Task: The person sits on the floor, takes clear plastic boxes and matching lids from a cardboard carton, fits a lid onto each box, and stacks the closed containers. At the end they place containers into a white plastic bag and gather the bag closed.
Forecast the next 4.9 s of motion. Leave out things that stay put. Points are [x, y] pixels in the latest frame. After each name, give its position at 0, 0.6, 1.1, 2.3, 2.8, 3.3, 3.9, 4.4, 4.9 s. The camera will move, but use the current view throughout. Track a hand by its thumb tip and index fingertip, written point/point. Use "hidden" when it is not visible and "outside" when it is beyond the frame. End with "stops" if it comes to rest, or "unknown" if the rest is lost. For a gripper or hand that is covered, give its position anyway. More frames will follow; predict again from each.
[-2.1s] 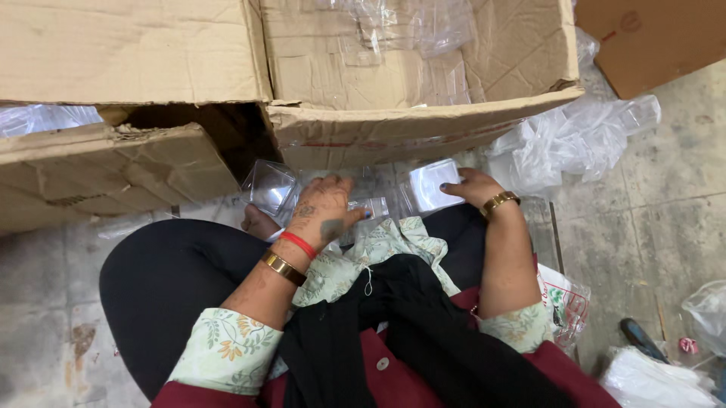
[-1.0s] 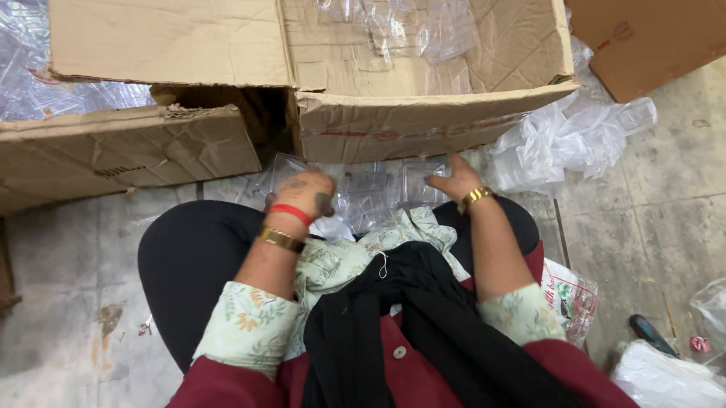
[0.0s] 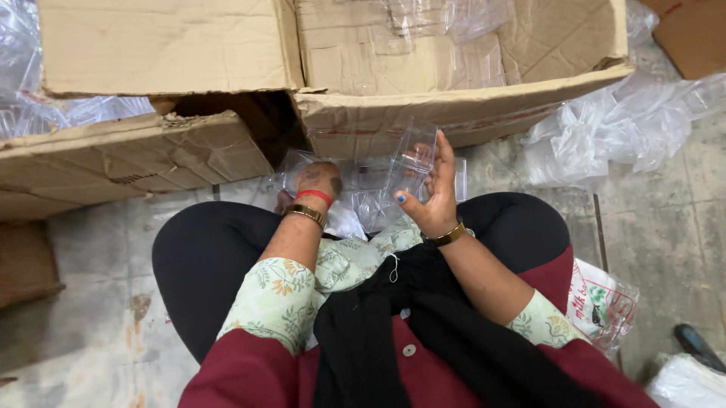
clear plastic box: [413, 167] [394, 171] [401, 172] [397, 161] [396, 159] [420, 176] [457, 175] stops
clear plastic lid: [318, 172] [371, 161] [381, 158] [382, 156] [392, 155] [420, 172] [459, 172] stops
clear plastic box: hidden hidden hidden hidden hidden hidden [387, 193] [395, 183] [426, 165]
left hand: [333, 179]/[330, 178] [380, 164]/[364, 137] [390, 170]/[375, 158] [393, 180]/[374, 140] [380, 161]/[358, 131] [395, 173]/[379, 149] [389, 185]/[390, 189] [387, 188]/[395, 191] [332, 183]/[299, 150]
right hand: [399, 195]/[442, 133] [397, 198]/[423, 143] [419, 194]/[424, 136] [410, 187]/[411, 139] [430, 152]/[407, 147] [446, 163]/[445, 147] [435, 184]/[453, 137] [405, 197]/[399, 153] [434, 172]/[431, 134]

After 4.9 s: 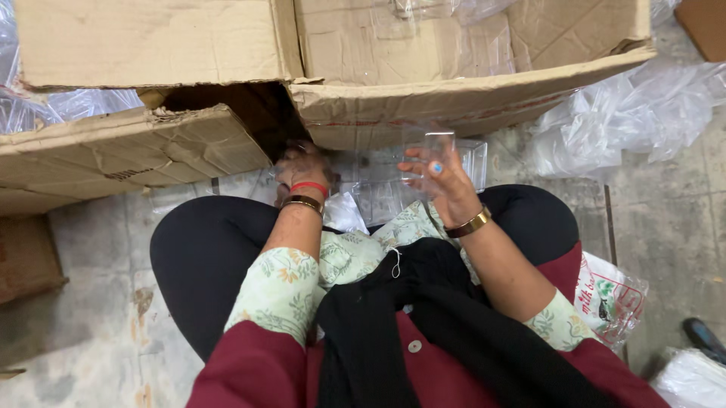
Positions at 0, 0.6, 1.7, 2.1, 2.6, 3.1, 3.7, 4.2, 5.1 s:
clear plastic box: [429, 159] [407, 155] [420, 154] [410, 164] [399, 159] [400, 160] [397, 163] [398, 159] [470, 162]
clear plastic lid: [304, 161] [340, 161] [424, 175] [391, 159] [392, 154] [392, 156] [392, 156] [397, 152] [472, 160]
left hand: [333, 176]/[299, 141] [333, 174]/[337, 173] [403, 225]/[415, 146] [397, 183]/[377, 131] [395, 179]/[372, 132] [398, 181]/[376, 131] [385, 171]/[374, 130] [380, 159]/[366, 128] [360, 196]/[361, 195]
right hand: [436, 166]/[434, 125] [427, 172]/[417, 131] [463, 137]/[408, 136] [432, 164]/[417, 126] [418, 181]/[412, 129] [418, 180]/[411, 131] [428, 167]/[399, 141] [422, 163]/[434, 126] [489, 154]/[513, 123]

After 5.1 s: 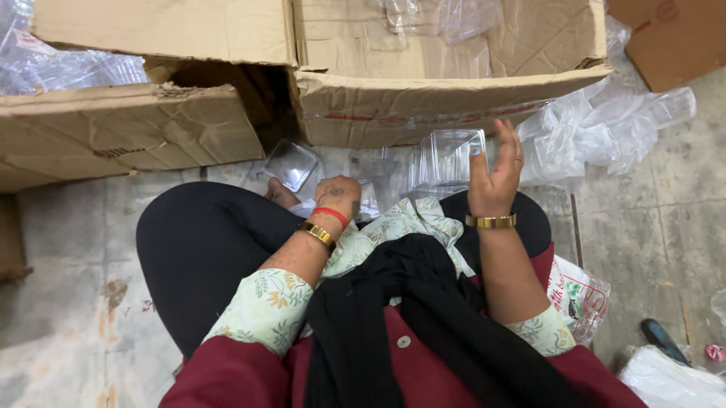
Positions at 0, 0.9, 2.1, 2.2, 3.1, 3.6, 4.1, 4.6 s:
clear plastic box: [380, 195] [386, 217] [378, 207] [379, 207] [388, 189] [389, 189] [388, 183] [383, 184]
clear plastic lid: hidden hidden hidden [300, 160] [372, 177] [377, 177] stops
left hand: [350, 193]/[351, 193] [333, 162]/[323, 160] [317, 156]/[299, 135] [332, 168]/[299, 133] [384, 191]/[378, 146] [386, 192]/[383, 147] [385, 192]/[381, 145] [385, 181]/[373, 149]
right hand: [475, 150]/[497, 123] [373, 239]/[384, 164] [374, 240]/[375, 171] [375, 241]/[378, 170] [397, 195]/[400, 148] [398, 193]/[396, 150] [398, 189]/[402, 142] [421, 166]/[399, 144]

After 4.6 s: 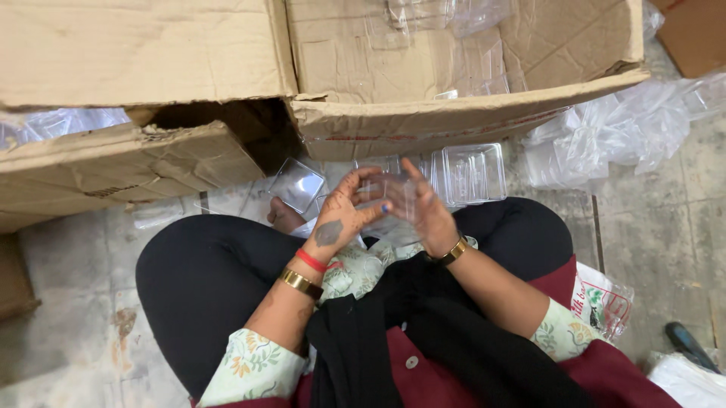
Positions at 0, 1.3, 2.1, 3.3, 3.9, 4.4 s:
clear plastic box: [391, 202] [472, 180] [496, 167] stops
clear plastic lid: [387, 197] [475, 173] [499, 165] stops
clear plastic lid: hidden hidden [337, 204] [329, 159] [330, 164] [318, 166]
left hand: [393, 210]/[380, 171] [375, 193]/[371, 167] [361, 214]/[356, 189] [292, 156]/[320, 121] [259, 156]/[326, 103] [285, 170]/[301, 109]
right hand: [432, 192]/[407, 162] [494, 203]/[530, 154] [500, 228]/[507, 193] [358, 187]/[359, 166] [349, 204]/[346, 186] [331, 221]/[330, 170]

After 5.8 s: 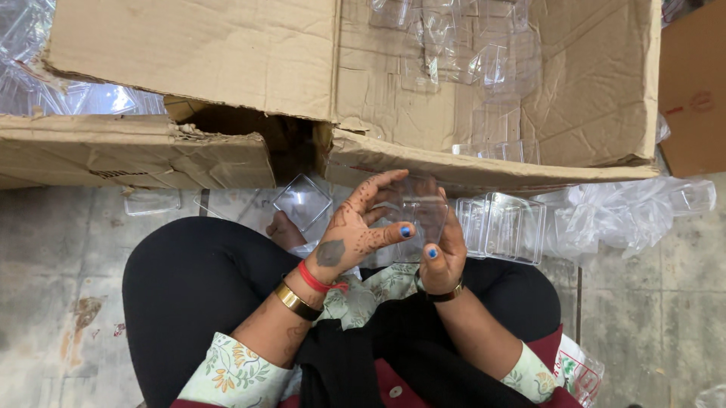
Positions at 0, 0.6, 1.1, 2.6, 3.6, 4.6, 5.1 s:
clear plastic box: [420, 213] [404, 218] [393, 221] [545, 233] hidden hidden hidden
clear plastic lid: [406, 209] [400, 211] [392, 214] [550, 231] hidden hidden hidden
clear plastic box: hidden hidden hidden hidden [434, 62] [390, 39] [331, 294]
left hand: [411, 233]/[404, 173] [393, 209]/[385, 170] [382, 202]/[374, 177] [406, 190]/[386, 140] [395, 187]/[393, 142] [368, 167]/[366, 137] [159, 159]/[172, 144]
right hand: [430, 246]/[440, 193] [403, 260]/[425, 192] [405, 256]/[421, 201] [593, 196]/[623, 161] [407, 90]/[420, 46] [408, 61]/[421, 55] [388, 292]/[348, 259]

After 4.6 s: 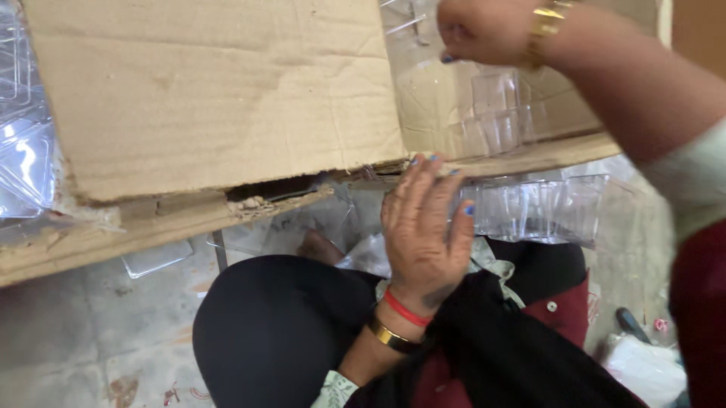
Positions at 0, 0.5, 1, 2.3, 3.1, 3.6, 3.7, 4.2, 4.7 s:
clear plastic box: [417, 28] [454, 344] hidden hidden hidden hidden hidden hidden hidden
clear plastic box: [496, 108] [496, 108] [496, 108] [473, 96] [459, 93] [476, 69] [500, 52] [472, 313] hidden
left hand: [467, 207]/[459, 174] [286, 285]/[286, 257] [468, 211]/[441, 152] [463, 211]/[441, 156] [461, 216]/[440, 160] [468, 209]/[446, 153] [454, 209]/[436, 168] [466, 231]/[450, 185] [470, 216]/[460, 158]
right hand: [444, 54]/[455, 44] [517, 331]/[462, 305] [500, 118]/[502, 78] [454, 142]/[466, 112] [480, 164]/[442, 133] [506, 52]/[495, 59] [570, 47]/[552, 60] [566, 128]/[542, 123] [490, 129]/[501, 82]

